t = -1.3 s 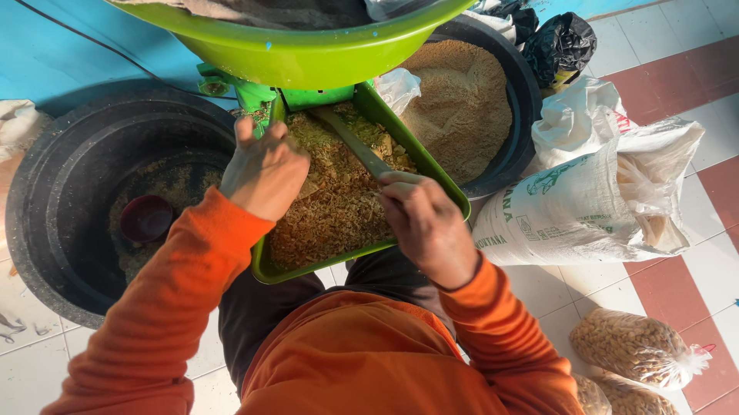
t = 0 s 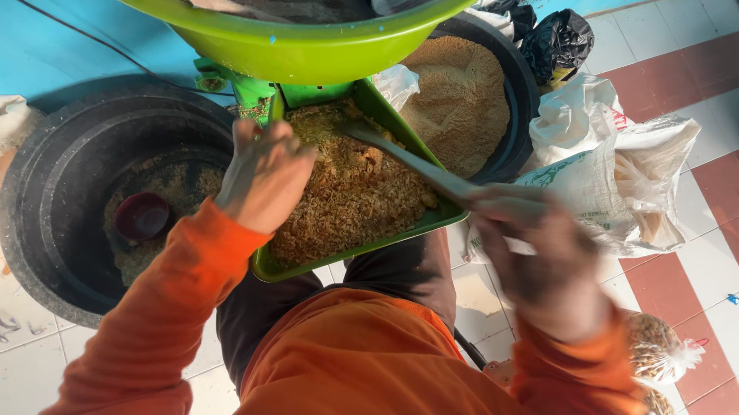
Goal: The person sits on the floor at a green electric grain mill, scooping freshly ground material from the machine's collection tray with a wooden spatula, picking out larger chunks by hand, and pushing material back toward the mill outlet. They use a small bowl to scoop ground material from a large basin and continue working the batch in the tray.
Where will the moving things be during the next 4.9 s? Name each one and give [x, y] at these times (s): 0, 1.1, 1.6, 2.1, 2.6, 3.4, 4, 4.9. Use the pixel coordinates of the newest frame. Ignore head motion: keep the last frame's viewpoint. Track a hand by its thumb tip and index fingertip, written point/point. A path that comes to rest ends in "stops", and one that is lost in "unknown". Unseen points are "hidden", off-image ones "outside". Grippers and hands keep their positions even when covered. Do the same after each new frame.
wooden spatula: [418, 165] [405, 157] [426, 158] [400, 160] [388, 152] [378, 155] [380, 162] [350, 162]
left hand: [303, 163]/[309, 161] [290, 169]/[287, 179] [307, 146]/[310, 157] [331, 165]/[311, 151] [331, 171]/[303, 155] [326, 165]/[302, 153] [318, 157]/[298, 171] [313, 169]/[301, 171]
right hand: [467, 211]/[488, 201] [452, 206]/[467, 200] [485, 210]/[498, 198] [437, 213]/[444, 203] [438, 212]/[441, 204] [420, 203]/[424, 194] [420, 209]/[434, 203] [382, 217]/[391, 210]

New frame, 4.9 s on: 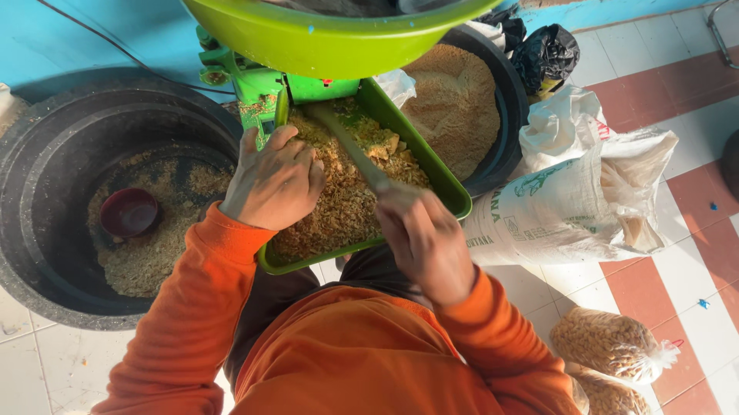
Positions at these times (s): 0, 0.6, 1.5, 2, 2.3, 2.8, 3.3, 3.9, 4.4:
wooden spatula: [358, 158] [425, 160] [420, 168] [362, 163] [365, 155] [404, 153] [437, 170] [373, 171] [360, 161]
left hand: [316, 166]/[304, 168] [318, 167]/[311, 155] [318, 178]/[311, 163] [317, 181]/[314, 161] [316, 177]/[308, 161] [296, 129]/[291, 139] [296, 127]/[298, 133] [299, 111]/[313, 100] [288, 188]/[287, 179]
right hand: [386, 213]/[397, 205] [479, 208]/[492, 192] [461, 205]/[484, 199] [393, 221]/[403, 214] [375, 196]/[383, 192] [436, 205]/[442, 198] [487, 219]/[502, 211] [404, 230]/[416, 218] [373, 210]/[378, 199]

